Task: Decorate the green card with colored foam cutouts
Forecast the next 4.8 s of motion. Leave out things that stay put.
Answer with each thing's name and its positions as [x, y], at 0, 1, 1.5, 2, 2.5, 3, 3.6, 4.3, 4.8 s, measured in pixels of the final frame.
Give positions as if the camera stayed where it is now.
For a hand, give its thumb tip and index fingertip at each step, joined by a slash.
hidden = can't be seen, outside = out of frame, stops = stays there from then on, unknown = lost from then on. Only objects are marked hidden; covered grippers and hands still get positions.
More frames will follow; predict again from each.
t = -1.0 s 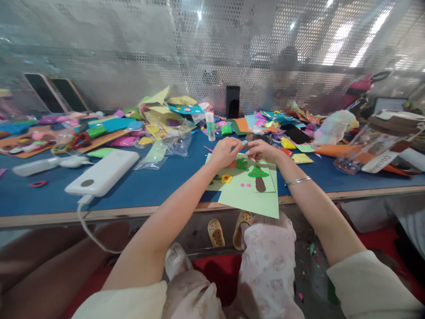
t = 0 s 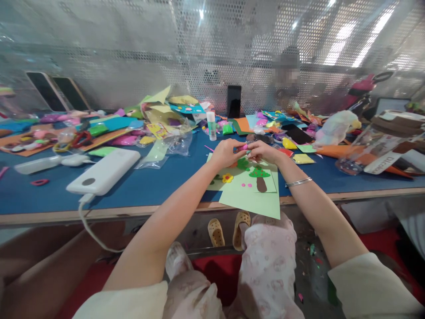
left hand: [246, 151]/[247, 146] [244, 151]/[248, 146] [243, 149]/[247, 144] [242, 153]/[248, 144] [244, 145]/[244, 149] stops
right hand: [251, 157]/[250, 158] [251, 155]/[247, 155] [249, 134]/[245, 156] [243, 141]/[247, 154] [244, 152]/[248, 158] stops

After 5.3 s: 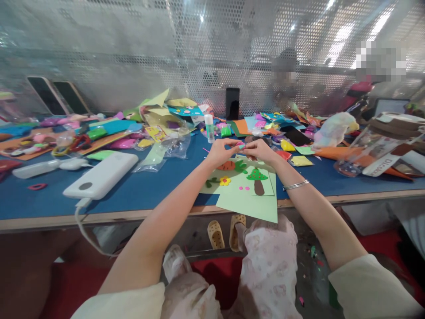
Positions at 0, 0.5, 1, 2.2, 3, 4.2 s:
right hand: [241, 152]/[248, 159] [241, 151]/[244, 157] [242, 141]/[248, 152] [240, 149]/[245, 156] [240, 151]/[240, 154] [239, 152]/[239, 153]

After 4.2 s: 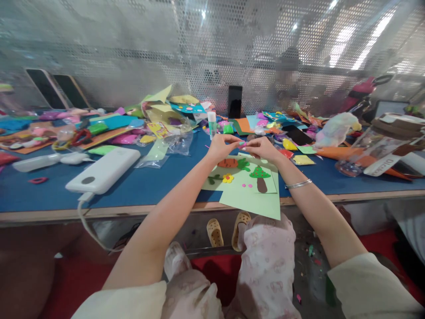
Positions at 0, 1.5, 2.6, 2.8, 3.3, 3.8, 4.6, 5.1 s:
right hand: [243, 149]/[242, 151] [242, 152]/[245, 156] [243, 150]/[251, 158] [243, 152]/[250, 159] [243, 153]/[246, 158] [243, 151]/[251, 158] stops

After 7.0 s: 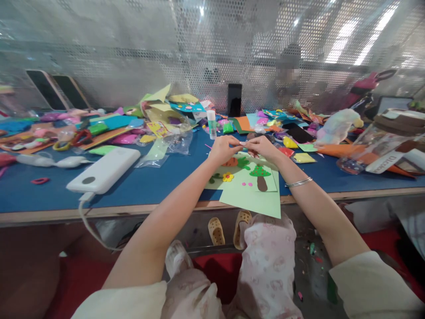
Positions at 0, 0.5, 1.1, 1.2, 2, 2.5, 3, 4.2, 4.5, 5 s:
small mint green craft tool: [245, 153] [246, 153] hidden hidden hidden [250, 146] hidden hidden hidden [250, 143]
left hand: [244, 146]/[243, 146] [244, 143]/[243, 142] [244, 147]/[244, 141] [244, 147]/[245, 139] [246, 146]/[244, 146] [249, 146]/[249, 139] [244, 143]/[244, 143] [241, 144]/[241, 147] [242, 138]/[241, 151] [250, 144]/[242, 155]
right hand: [242, 143]/[252, 154] [245, 139]/[252, 150] [243, 141]/[249, 153] [243, 142]/[249, 153] [245, 140]/[249, 150] [248, 140]/[251, 146] [244, 137]/[247, 154] [242, 142]/[245, 154] [245, 139]/[248, 150] [250, 130]/[250, 151]

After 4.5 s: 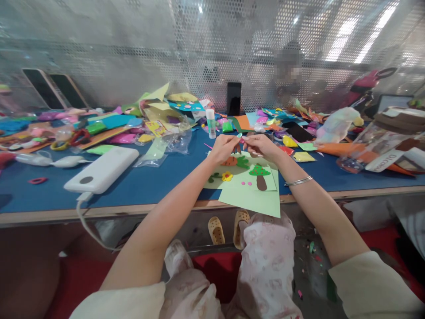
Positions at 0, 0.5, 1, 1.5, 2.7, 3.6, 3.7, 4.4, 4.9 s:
left hand: [241, 137]/[240, 150] [249, 143]/[241, 155] [245, 144]/[240, 149] [247, 145]/[242, 144] [249, 148]/[241, 149] [247, 147]/[238, 146] [248, 147]/[240, 143] [247, 146]/[241, 142] [242, 143]/[236, 147]
right hand: [244, 138]/[247, 149] [249, 129]/[249, 150] [246, 132]/[248, 152] [245, 141]/[250, 149] [243, 147]/[249, 150] [242, 142]/[246, 149] [242, 139]/[246, 149] [244, 140]/[248, 152] [243, 136]/[244, 153]

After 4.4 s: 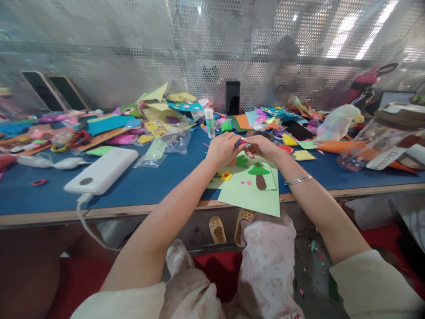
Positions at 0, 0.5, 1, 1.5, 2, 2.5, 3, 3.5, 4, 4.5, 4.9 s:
left hand: [246, 145]/[241, 141] [241, 142]/[236, 146] [247, 146]/[246, 136] [245, 142]/[244, 142] [247, 144]/[244, 140] [246, 141]/[247, 133] [246, 141]/[247, 139] [242, 138]/[244, 137] [247, 145]/[247, 138] [241, 141]/[240, 140] [244, 146]/[247, 137]
right hand: [243, 139]/[247, 151] [242, 135]/[243, 152] [245, 133]/[245, 141] [244, 133]/[248, 149] [243, 135]/[246, 148] [244, 137]/[248, 146] [244, 138]/[253, 152] [244, 133]/[254, 149] [243, 139]/[250, 149] [248, 128]/[248, 148] [243, 136]/[250, 148]

